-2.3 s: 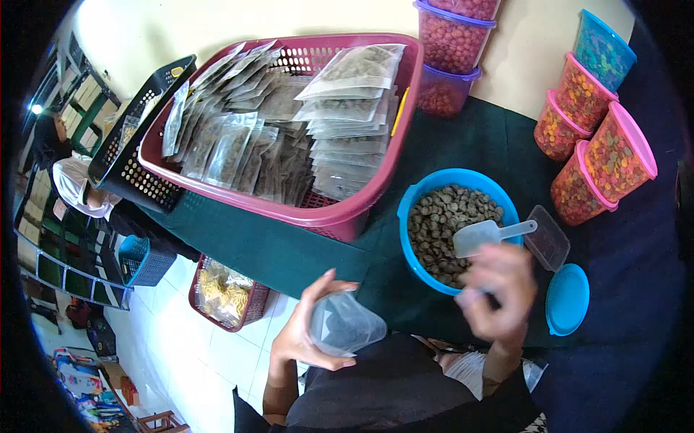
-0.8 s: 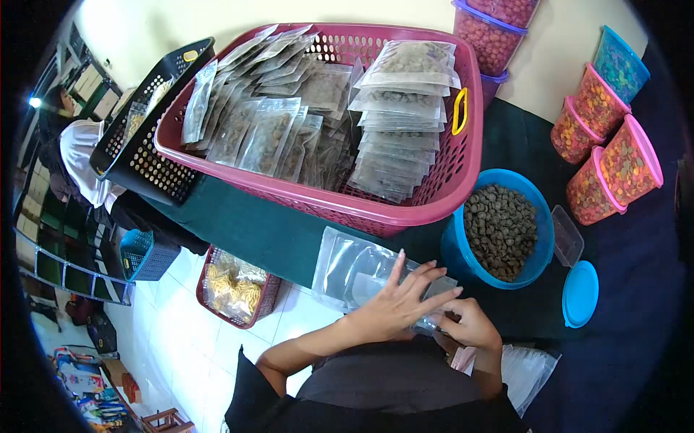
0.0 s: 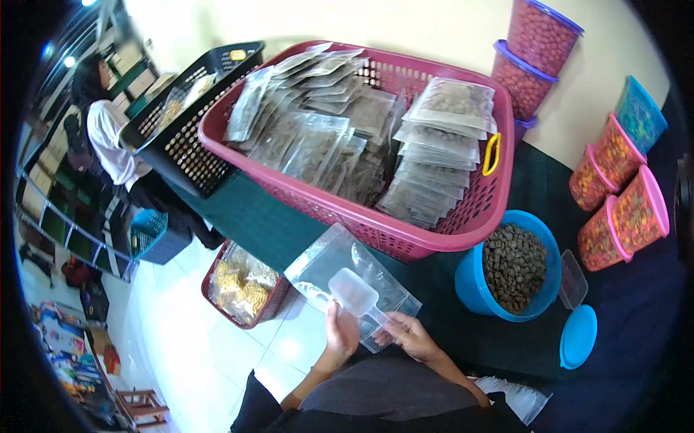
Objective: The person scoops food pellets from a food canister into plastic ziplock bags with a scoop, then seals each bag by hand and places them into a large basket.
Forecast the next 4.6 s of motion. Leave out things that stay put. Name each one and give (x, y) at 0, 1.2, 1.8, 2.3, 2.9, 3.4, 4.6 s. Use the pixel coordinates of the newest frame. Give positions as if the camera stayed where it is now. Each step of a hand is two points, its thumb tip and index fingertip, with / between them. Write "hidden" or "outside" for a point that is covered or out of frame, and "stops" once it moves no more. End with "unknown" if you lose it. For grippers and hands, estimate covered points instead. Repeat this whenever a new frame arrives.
translucent white plastic scoop: (361, 300) (422, 328) (411, 325) (378, 354) (374, 350) (403, 339) hidden
clear ziplock bag: (351, 286) (420, 319) (406, 328) (392, 358) (390, 357) (415, 345) (440, 307)
left hand: (335, 303)/(345, 290) (407, 314)/(400, 296) (313, 299)/(302, 274) (353, 324)/(361, 300) (354, 314)/(371, 321) (374, 312)/(382, 310) (448, 347)/(441, 280)
right hand: (387, 324)/(375, 319) (444, 341)/(432, 333) (436, 346)/(430, 333) (406, 371)/(402, 358) (398, 367)/(395, 355) (424, 354)/(418, 345) (434, 307)/(437, 303)

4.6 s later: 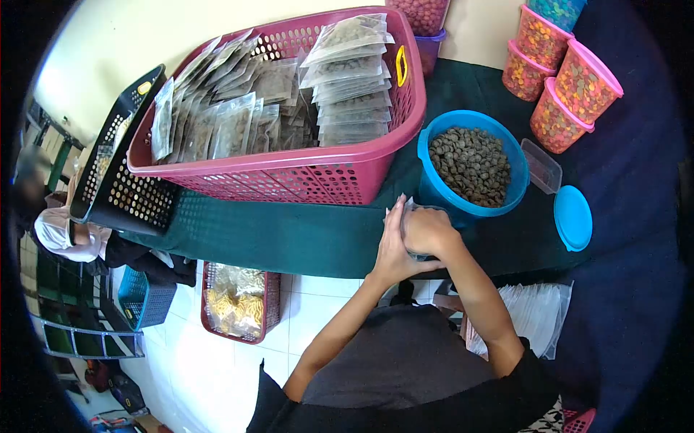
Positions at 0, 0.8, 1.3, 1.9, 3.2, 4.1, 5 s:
translucent white plastic scoop: hidden (505, 200) (500, 129) (469, 119) (470, 139) (496, 147) (495, 148)
left hand: (440, 267)/(399, 201) (438, 260)/(397, 207) (438, 259)/(383, 204) (437, 261)/(388, 205) (441, 266)/(394, 209) unknown
right hand: (407, 232)/(409, 229) (536, 222)/(531, 209) (523, 145)/(519, 138) (482, 125)/(478, 114) (482, 138)/(467, 129) (505, 144)/(493, 144) (511, 157)/(504, 141)

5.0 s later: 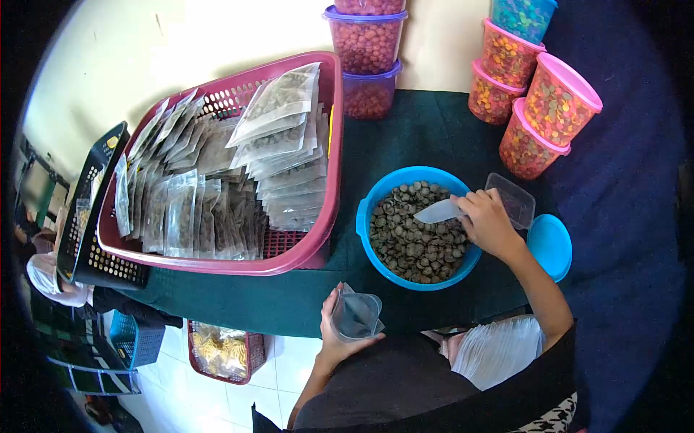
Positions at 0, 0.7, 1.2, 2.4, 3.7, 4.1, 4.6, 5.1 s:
translucent white plastic scoop: (445, 210) (445, 220) (417, 228) (411, 262) (466, 253) (448, 270) (436, 240) (466, 237)
right hand: (464, 217)/(455, 202) (460, 234)/(462, 226) (428, 232)/(432, 235) (423, 243)/(426, 248) (445, 260)/(474, 224) (438, 275)/(471, 250) (423, 263)/(441, 230) (399, 264)/(389, 252)

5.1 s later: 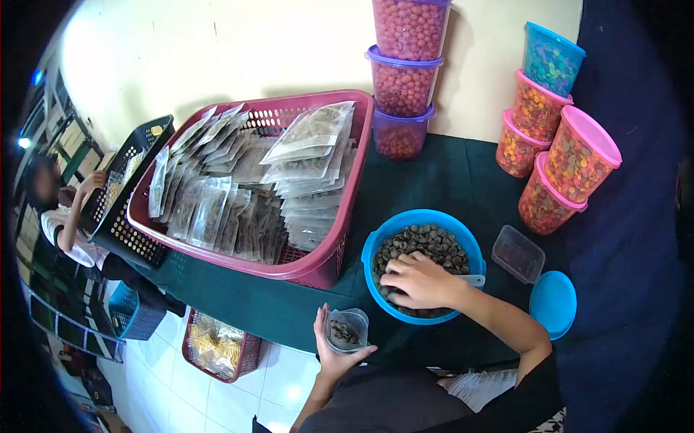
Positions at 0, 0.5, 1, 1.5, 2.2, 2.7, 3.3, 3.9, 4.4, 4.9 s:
translucent white plastic scoop: (461, 281) (438, 281) (419, 272) (429, 269) (385, 339) (347, 335) (423, 294) (449, 292) (459, 280) (435, 261)
clear ziplock bag: (346, 330) (347, 330) (348, 333) (351, 332) (344, 331) (333, 331) (330, 336) (349, 329) stops
left hand: (374, 351)/(319, 311) (374, 351)/(320, 309) (374, 354)/(321, 312) (374, 355)/(328, 306) (353, 365)/(337, 298) (343, 368)/(340, 306) (336, 367)/(326, 304) (365, 360)/(335, 300) (371, 357)/(333, 300) (372, 360)/(330, 302)
right hand: (394, 296)/(387, 284) (440, 294)/(440, 271) (408, 291)/(409, 261) (426, 294)/(429, 254) (374, 358)/(385, 316) (343, 340)/(347, 316) (413, 317)/(423, 291) (439, 288)/(461, 279) (472, 281)/(469, 267) (436, 276)/(438, 246)

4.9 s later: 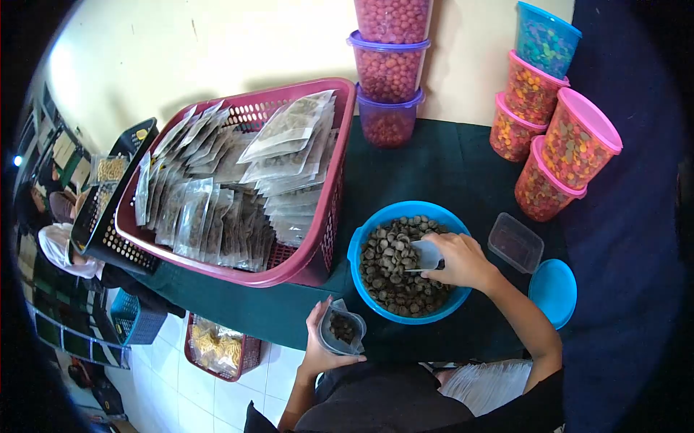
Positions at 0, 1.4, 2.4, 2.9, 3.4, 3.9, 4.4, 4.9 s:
translucent white plastic scoop: (427, 255) (364, 306) (434, 257) stops
clear ziplock bag: (343, 329) (350, 325) (339, 328) (349, 314) (330, 331) (288, 346) (265, 355) (250, 352)
left hand: (364, 361)/(318, 304) (374, 352)/(328, 299) (367, 354)/(315, 315) (346, 349)/(297, 311) (317, 364)/(322, 343) (275, 374)/(285, 349) (227, 329)/(250, 326) (227, 322)/(228, 329)
right hand: (428, 273)/(429, 241) (373, 310)/(362, 289) (396, 388)/(390, 349) (345, 340)/(351, 317) (331, 349)/(335, 329) (284, 372)/(296, 343) (271, 375)/(277, 351) (276, 342)/(276, 334)

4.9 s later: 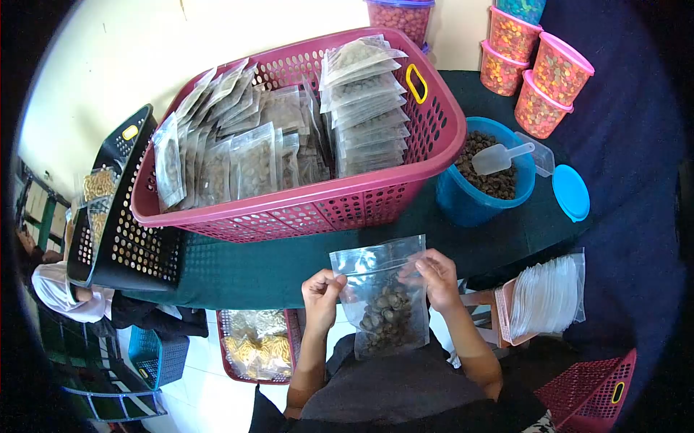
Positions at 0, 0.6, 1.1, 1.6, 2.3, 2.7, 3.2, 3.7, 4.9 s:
clear ziplock bag: (383, 298) (367, 274) (367, 284) (365, 296) (378, 299) (397, 312) (407, 327) (438, 344) (420, 348)
left hand: (341, 276)/(343, 285) (320, 254)/(327, 263) (333, 275)/(339, 281) (344, 291)/(347, 297) (369, 298)/(374, 295) (391, 331)/(394, 321) (392, 331)/(391, 332) (406, 360)/(407, 359) (384, 353)/(390, 356)
right hand: (415, 266)/(407, 260) (406, 241)/(405, 248) (400, 265)/(394, 268) (385, 285)/(380, 283) (387, 295)/(385, 293) (397, 319)/(413, 308) (437, 328)/(436, 324) (480, 333)/(478, 326) (458, 344)/(455, 323)

